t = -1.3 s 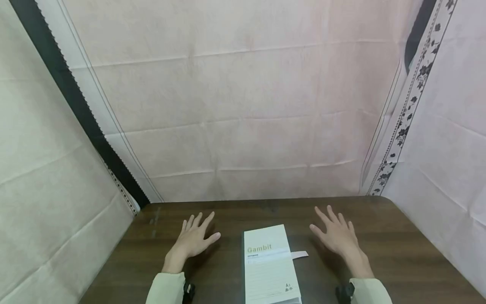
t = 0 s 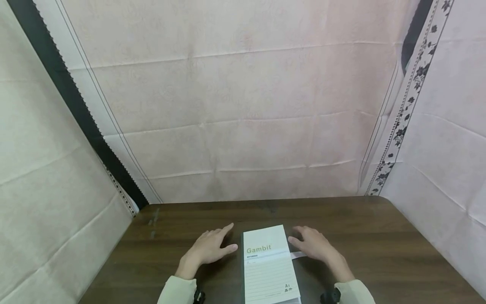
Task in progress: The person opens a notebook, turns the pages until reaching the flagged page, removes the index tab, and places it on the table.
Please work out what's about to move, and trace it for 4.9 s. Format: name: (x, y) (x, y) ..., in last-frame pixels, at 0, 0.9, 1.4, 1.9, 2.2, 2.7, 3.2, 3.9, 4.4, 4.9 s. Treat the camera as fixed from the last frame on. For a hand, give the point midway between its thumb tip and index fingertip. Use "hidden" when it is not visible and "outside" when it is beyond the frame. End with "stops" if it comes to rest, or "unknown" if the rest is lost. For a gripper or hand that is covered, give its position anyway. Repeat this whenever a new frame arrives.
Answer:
white Gambit notebook: (270, 265) (270, 265) (269, 264) (266, 264) (263, 264) (260, 266) (246, 262) (241, 263) stops
left hand: (233, 235) (240, 254) (241, 254) (245, 248) (245, 244) (240, 244) (225, 240) (214, 219) (205, 249) (208, 259)
right hand: (290, 234) (282, 246) (279, 242) (270, 231) (262, 234) (248, 249) (243, 269) (245, 277) (268, 255) (277, 253)

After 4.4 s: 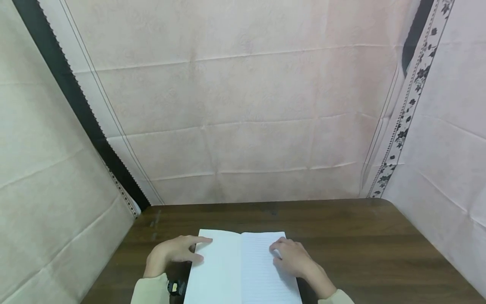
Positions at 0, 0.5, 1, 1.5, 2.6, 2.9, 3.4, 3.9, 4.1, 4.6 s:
left hand: (206, 250) (209, 260) (235, 268) (241, 263) (241, 263) (240, 258) (239, 253) (250, 238) (254, 245) (258, 251)
right hand: (269, 257) (278, 255) (279, 258) (277, 255) (283, 253) (281, 249) (271, 240) (262, 245) (256, 250) (252, 253)

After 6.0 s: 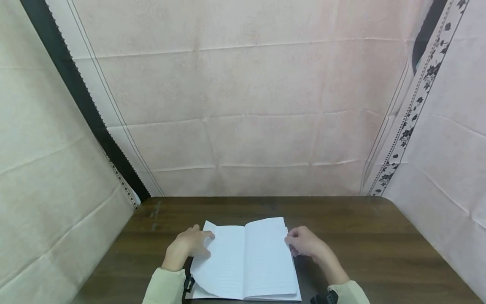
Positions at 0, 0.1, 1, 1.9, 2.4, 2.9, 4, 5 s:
left hand: (210, 247) (210, 247) (246, 258) (234, 254) (226, 252) unknown
right hand: (284, 242) (285, 243) (281, 247) (268, 227) (243, 249) (240, 275) (272, 250) (281, 251)

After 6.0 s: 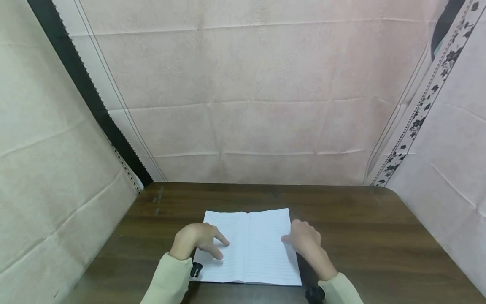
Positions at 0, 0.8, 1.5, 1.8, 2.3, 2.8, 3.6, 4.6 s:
right hand: (286, 236) (286, 227) (282, 227) (276, 225) (257, 227) (241, 245) (242, 262) (253, 246)

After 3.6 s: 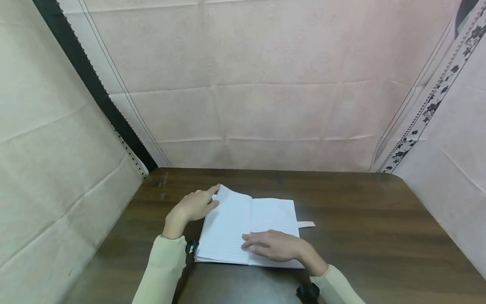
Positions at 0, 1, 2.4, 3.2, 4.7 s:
left hand: (217, 194) (243, 230) (240, 231) (239, 232) (237, 215)
right hand: (245, 249) (256, 233) (284, 228) (286, 214) (253, 225)

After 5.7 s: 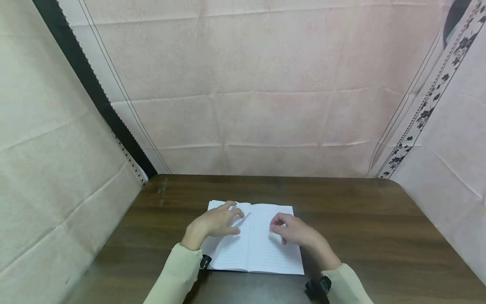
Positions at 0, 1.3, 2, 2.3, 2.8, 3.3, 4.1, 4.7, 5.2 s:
left hand: (239, 224) (219, 220) (220, 230) (220, 229) (220, 227) (219, 226) (229, 220) (249, 218) (251, 219)
right hand: (268, 229) (285, 231) (283, 235) (284, 229) (285, 209) (273, 211) (253, 229) (248, 233) (255, 232)

